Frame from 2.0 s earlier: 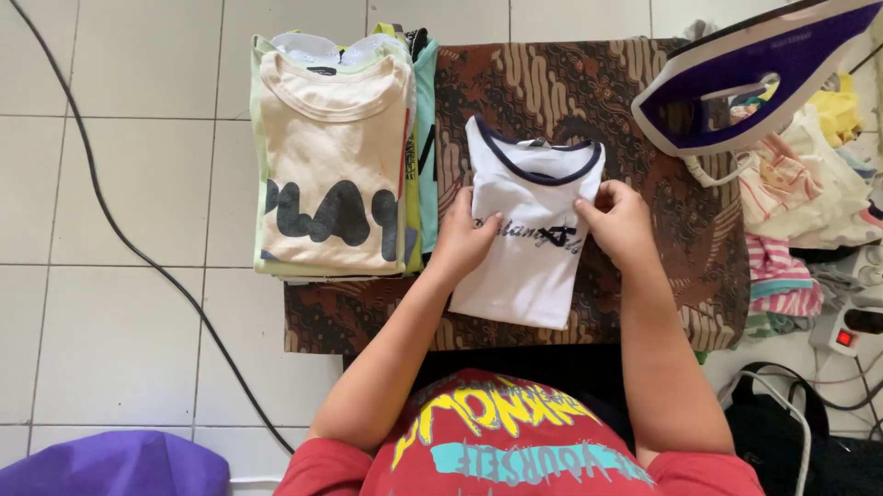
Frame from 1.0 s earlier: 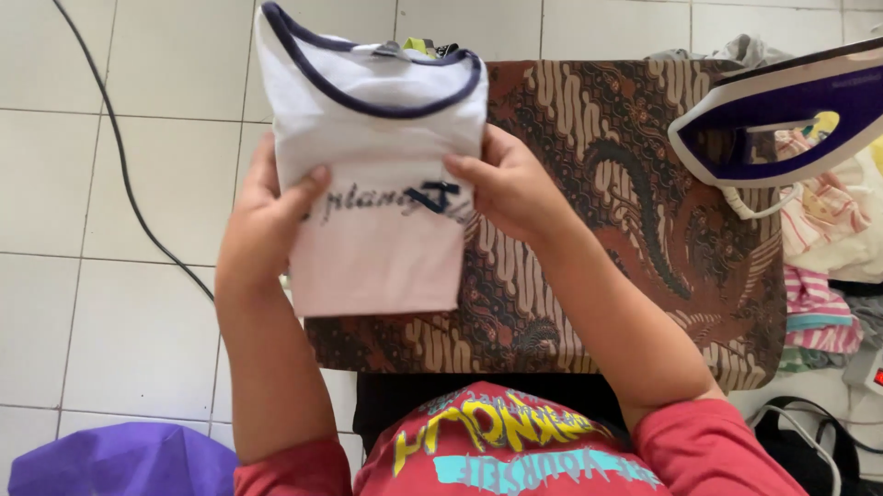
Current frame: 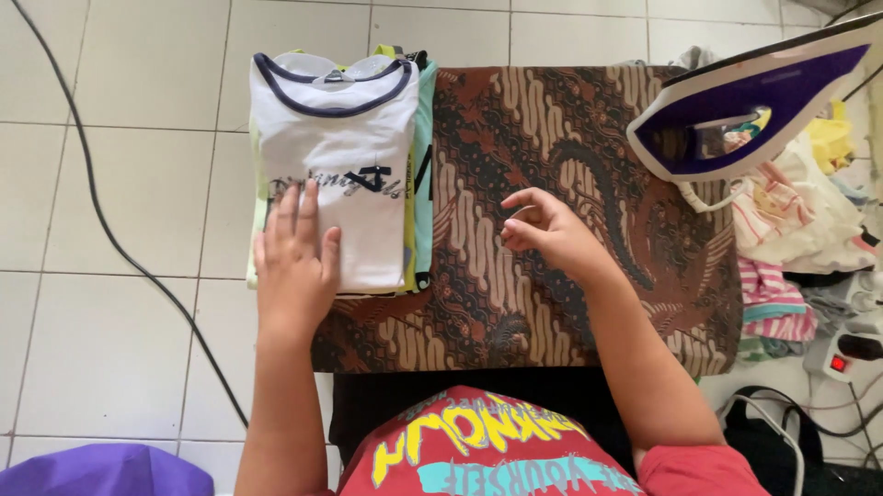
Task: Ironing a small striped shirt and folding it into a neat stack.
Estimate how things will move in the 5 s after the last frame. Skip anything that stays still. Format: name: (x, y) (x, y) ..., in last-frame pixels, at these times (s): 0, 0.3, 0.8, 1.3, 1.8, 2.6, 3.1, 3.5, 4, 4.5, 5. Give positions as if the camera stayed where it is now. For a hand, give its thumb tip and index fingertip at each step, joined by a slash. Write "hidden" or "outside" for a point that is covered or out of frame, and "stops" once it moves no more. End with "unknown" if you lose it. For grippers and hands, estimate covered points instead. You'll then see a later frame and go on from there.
small cream shirt with pink stripes: (767, 209) (767, 209) (767, 209) (776, 200) (819, 202) (499, 234) (509, 234) (512, 246) (537, 315) (481, 322) (490, 320)
left hand: (336, 230)/(312, 181) (359, 202)/(340, 152) (589, 272)/(596, 247) (594, 247)/(599, 214) (608, 240)/(611, 206) (482, 283)/(473, 227) (481, 261)/(473, 255) (519, 290)/(523, 278) (493, 307)/(479, 304) (484, 275)/(479, 255) (462, 283)/(479, 272)
right hand: (510, 224)/(507, 205) (571, 229)/(566, 212) (844, 211)/(841, 218) (723, 221)/(741, 206) (877, 238)/outside (526, 264)/(532, 233) (556, 251)/(571, 260) (519, 305)/(526, 276) (553, 333)/(562, 309) (520, 344)/(516, 338) (524, 317)/(536, 312)

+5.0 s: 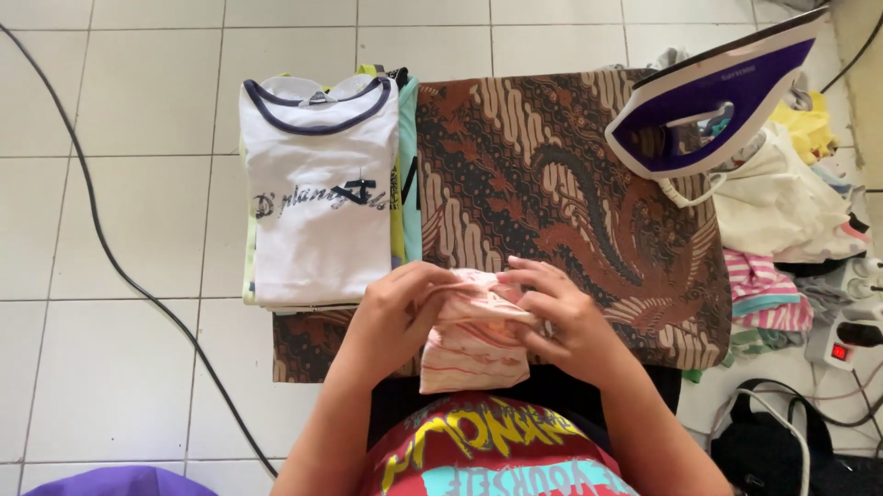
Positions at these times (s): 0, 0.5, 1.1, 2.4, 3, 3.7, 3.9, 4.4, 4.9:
small cream shirt with pink stripes: (475, 331) (506, 323) (483, 307) (582, 282) (566, 289) (557, 293) (542, 279) (560, 299) (545, 307)
left hand: (444, 296)/(458, 284) (470, 305)/(467, 292) (408, 275)/(396, 295) (370, 293)/(346, 284) (509, 311)/(477, 264) (479, 309)/(466, 302) (449, 306)/(431, 307) (432, 344)/(417, 263) (410, 348)/(413, 336)
right hand: (506, 326)/(517, 321) (538, 315)/(551, 304) (591, 273)/(591, 263) (735, 246)/(738, 241) (651, 261)/(666, 227) (524, 253)/(537, 235) (575, 248)/(583, 236) (678, 277)/(699, 255) (687, 278)/(662, 263)

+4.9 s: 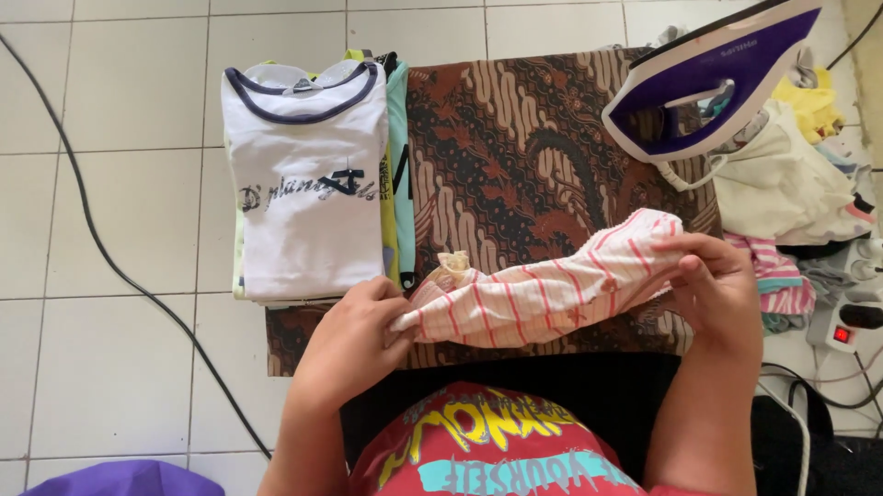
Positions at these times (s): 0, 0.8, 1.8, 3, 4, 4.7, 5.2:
small cream shirt with pink stripes: (545, 292) (534, 294) (538, 283) (499, 310) (516, 243) (522, 249) (519, 264)
left hand: (408, 335)/(411, 323) (406, 313)/(400, 277) (471, 304)/(439, 231) (407, 297)/(395, 281) (449, 324)/(444, 295) (428, 315)/(424, 308) (455, 322)/(454, 294)
right hand: (690, 261)/(664, 246) (658, 259)/(661, 216) (644, 251)/(634, 233) (654, 269)/(636, 267) (650, 273)/(656, 247) (662, 287)/(667, 245) (664, 250)/(670, 235)

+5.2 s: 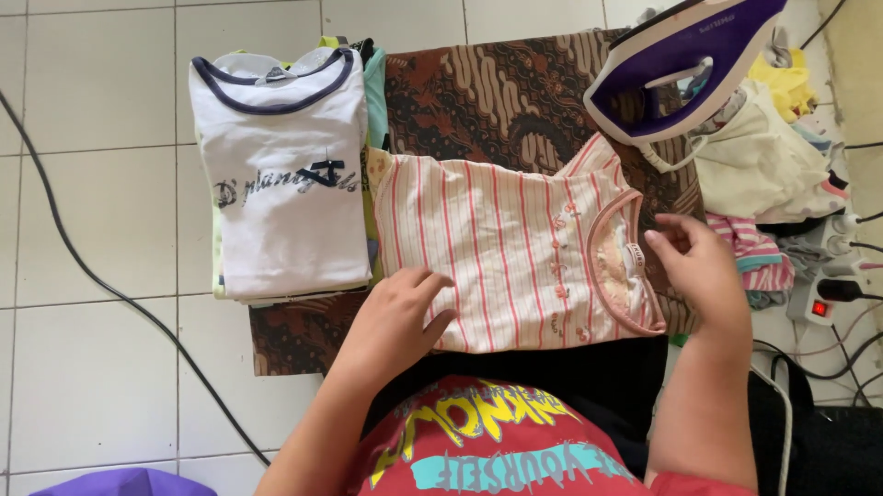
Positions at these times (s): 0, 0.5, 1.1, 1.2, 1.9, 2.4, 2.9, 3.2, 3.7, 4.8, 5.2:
small cream shirt with pink stripes: (510, 255) (516, 261) (506, 286) (509, 286) (506, 273) (509, 273) (509, 276) (508, 277) (504, 268) (512, 277) (512, 277)
left hand: (448, 315)/(446, 287) (470, 209)/(467, 193) (461, 283)/(452, 266) (497, 256)/(480, 238) (486, 223)/(474, 189) (476, 251)/(491, 204) (485, 252)/(470, 230) (483, 249)/(469, 243) (470, 226)/(459, 216) (523, 291)/(523, 238) (452, 297)/(456, 262)
right hand: (653, 237)/(659, 223) (610, 212)/(606, 195) (563, 213)/(570, 205) (553, 205)/(563, 188) (553, 170)/(566, 129) (559, 210)/(568, 195) (558, 184)/(562, 183) (541, 183)/(540, 179) (543, 156)/(546, 142) (666, 147)/(689, 117) (695, 104)/(707, 73)

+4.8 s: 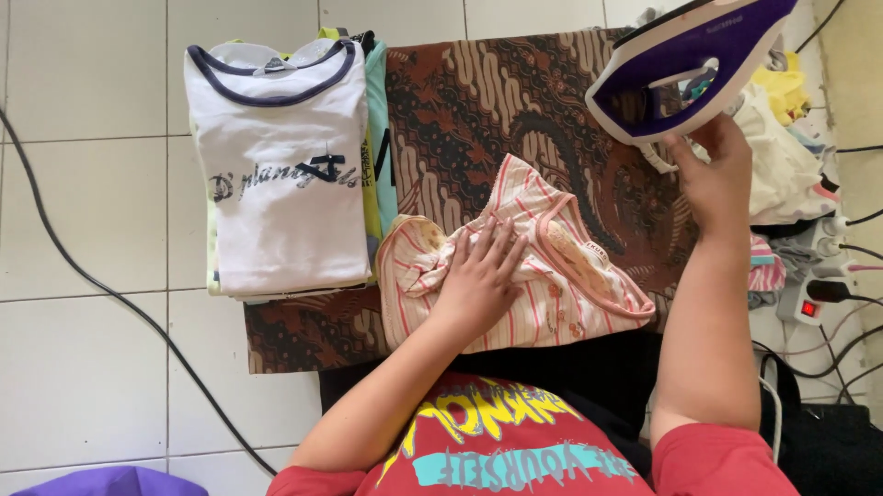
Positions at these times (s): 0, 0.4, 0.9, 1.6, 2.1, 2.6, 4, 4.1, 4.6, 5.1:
purple and white iron: (683, 72) (678, 69) (576, 197) (559, 192) (549, 190) (579, 137) (693, 78) stops
left hand: (520, 288)/(521, 234) (449, 295)/(453, 260) (448, 298)/(453, 267) (463, 266)/(472, 239) (464, 254)/(469, 242) (462, 249)/(466, 233) (462, 256)/(464, 234) (460, 254)/(463, 232) (460, 254)/(460, 227) (485, 247)/(482, 231)
right hand: (668, 143)/(692, 113) (700, 101)/(713, 68) (589, 198)/(583, 162) (566, 205)/(562, 167) (552, 192)/(550, 155) (597, 119)/(608, 105) (641, 170)/(694, 159) (643, 169)/(693, 159) (651, 174)/(695, 160) (556, 216)/(573, 180)

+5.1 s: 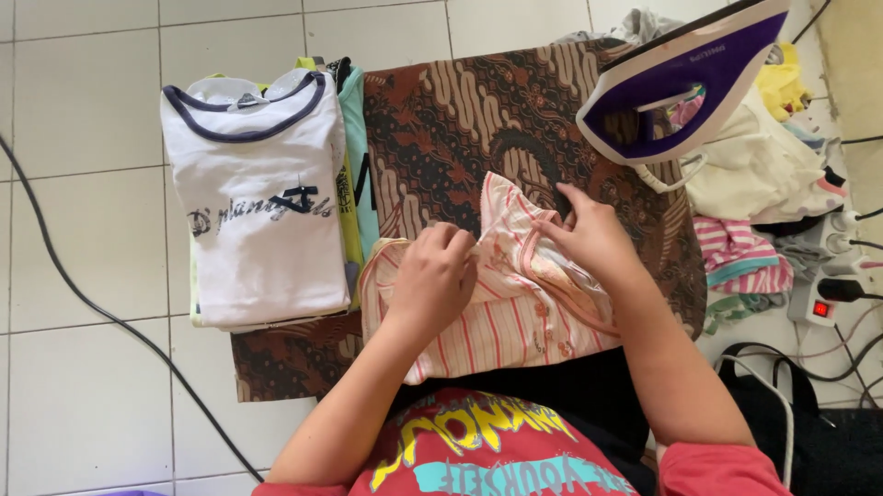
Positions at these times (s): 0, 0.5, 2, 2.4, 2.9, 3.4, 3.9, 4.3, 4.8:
small cream shirt with pink stripes: (494, 296) (523, 289) (526, 207) (521, 214) (520, 230) (514, 252) (504, 233) (519, 238) (522, 239)
left hand: (471, 265)/(467, 249) (436, 275)/(431, 274) (472, 271)/(438, 217) (423, 242)/(395, 201) (438, 301)/(407, 239) (429, 211)/(406, 169) (388, 144)/(380, 143) (428, 277)/(413, 246) (442, 298)/(410, 256)
right hand: (541, 230)/(558, 193) (660, 187)/(667, 189) (569, 270)/(570, 271) (579, 271)/(578, 271) (564, 320)/(566, 303) (585, 196)/(587, 178) (587, 149)/(599, 153) (655, 204)/(662, 212) (637, 259)/(653, 248)

